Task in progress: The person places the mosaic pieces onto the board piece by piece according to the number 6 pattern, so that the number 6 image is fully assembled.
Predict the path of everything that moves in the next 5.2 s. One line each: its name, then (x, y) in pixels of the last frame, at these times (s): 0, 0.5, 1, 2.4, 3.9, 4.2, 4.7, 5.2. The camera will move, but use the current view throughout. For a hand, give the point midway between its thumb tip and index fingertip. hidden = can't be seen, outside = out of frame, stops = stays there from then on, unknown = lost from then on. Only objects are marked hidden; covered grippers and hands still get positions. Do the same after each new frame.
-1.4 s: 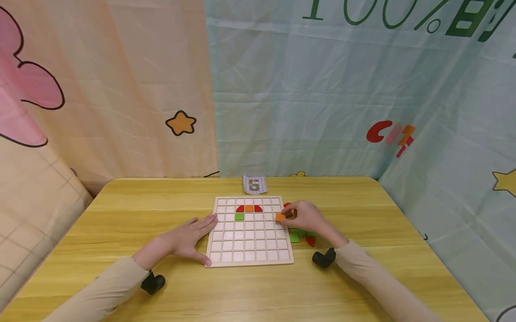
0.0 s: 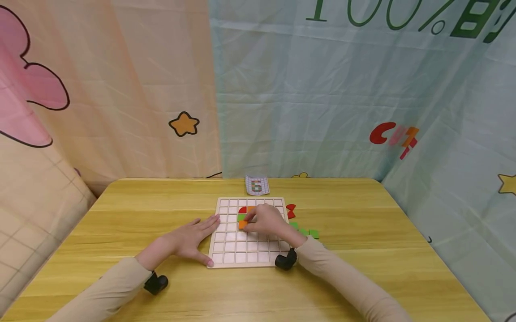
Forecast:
right hand: (241, 227) (240, 227) (239, 229) (280, 217) (302, 235) stops

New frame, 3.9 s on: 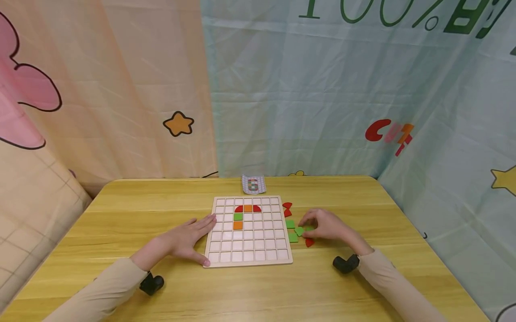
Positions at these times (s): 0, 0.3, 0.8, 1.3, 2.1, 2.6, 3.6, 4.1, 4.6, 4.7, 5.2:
green square tile: (299, 231) (299, 231) (300, 231) (302, 229) (289, 221) (275, 220) (251, 223) stops
right hand: (298, 234) (298, 234) (299, 234) (301, 232) (288, 224) (272, 223) (248, 226) stops

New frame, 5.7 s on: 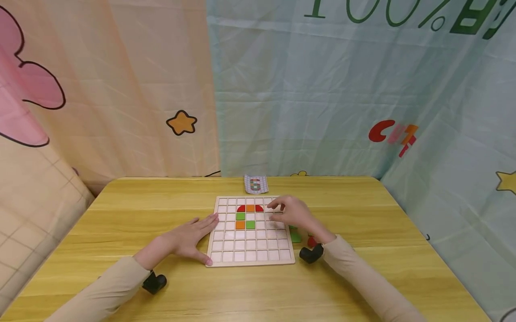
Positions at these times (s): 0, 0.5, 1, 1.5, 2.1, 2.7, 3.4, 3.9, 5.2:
red quarter-circle tile: (290, 205) (290, 205) (290, 205) (289, 205) (292, 204) (294, 205) (288, 213) (271, 218) (260, 224)
right hand: (266, 215) (285, 206) (288, 205) (286, 206) (289, 207) (291, 209) (281, 216) (265, 221) (256, 227)

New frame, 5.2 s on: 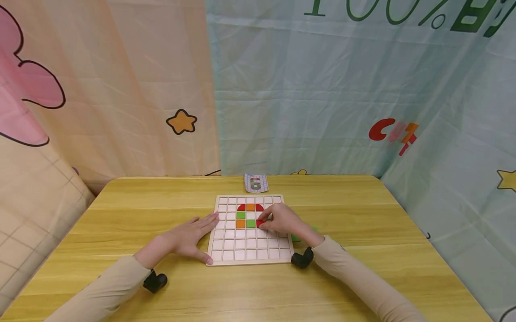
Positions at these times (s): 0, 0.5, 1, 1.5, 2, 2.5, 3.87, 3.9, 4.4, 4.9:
green square tile: (313, 231) (313, 231) (313, 231) (313, 231) (313, 231) (313, 231) (281, 227) (279, 227) (267, 230) (262, 232)
right hand: (256, 226) (265, 221) (289, 220) (308, 229) (312, 233) (312, 233) (278, 231) (277, 231) (265, 233) (260, 235)

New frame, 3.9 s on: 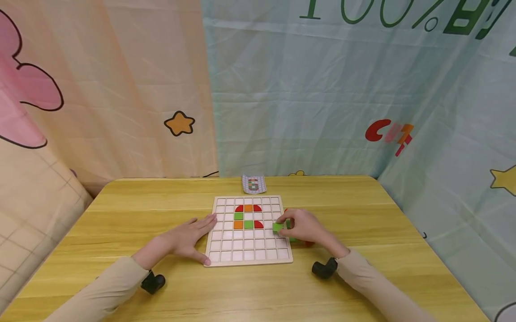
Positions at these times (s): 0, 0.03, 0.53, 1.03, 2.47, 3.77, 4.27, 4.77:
green square tile: (278, 227) (276, 227) (265, 231) (260, 232) stops
right hand: (275, 231) (274, 231) (263, 233) (257, 235) (262, 233) (302, 236) (304, 243) (307, 243)

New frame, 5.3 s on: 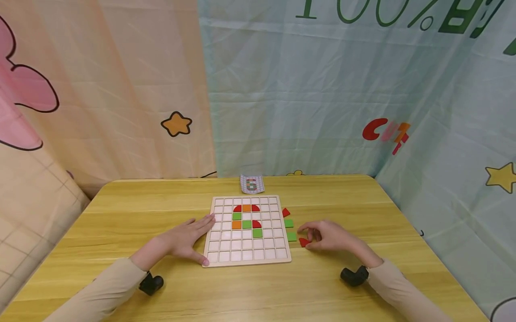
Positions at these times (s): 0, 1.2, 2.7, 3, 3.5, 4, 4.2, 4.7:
red quarter-circle tile: (304, 242) (300, 244) (294, 242) (283, 241) (267, 242) (260, 241) stops
right hand: (300, 243) (298, 248) (291, 247) (279, 245) (263, 246) (255, 245) stops

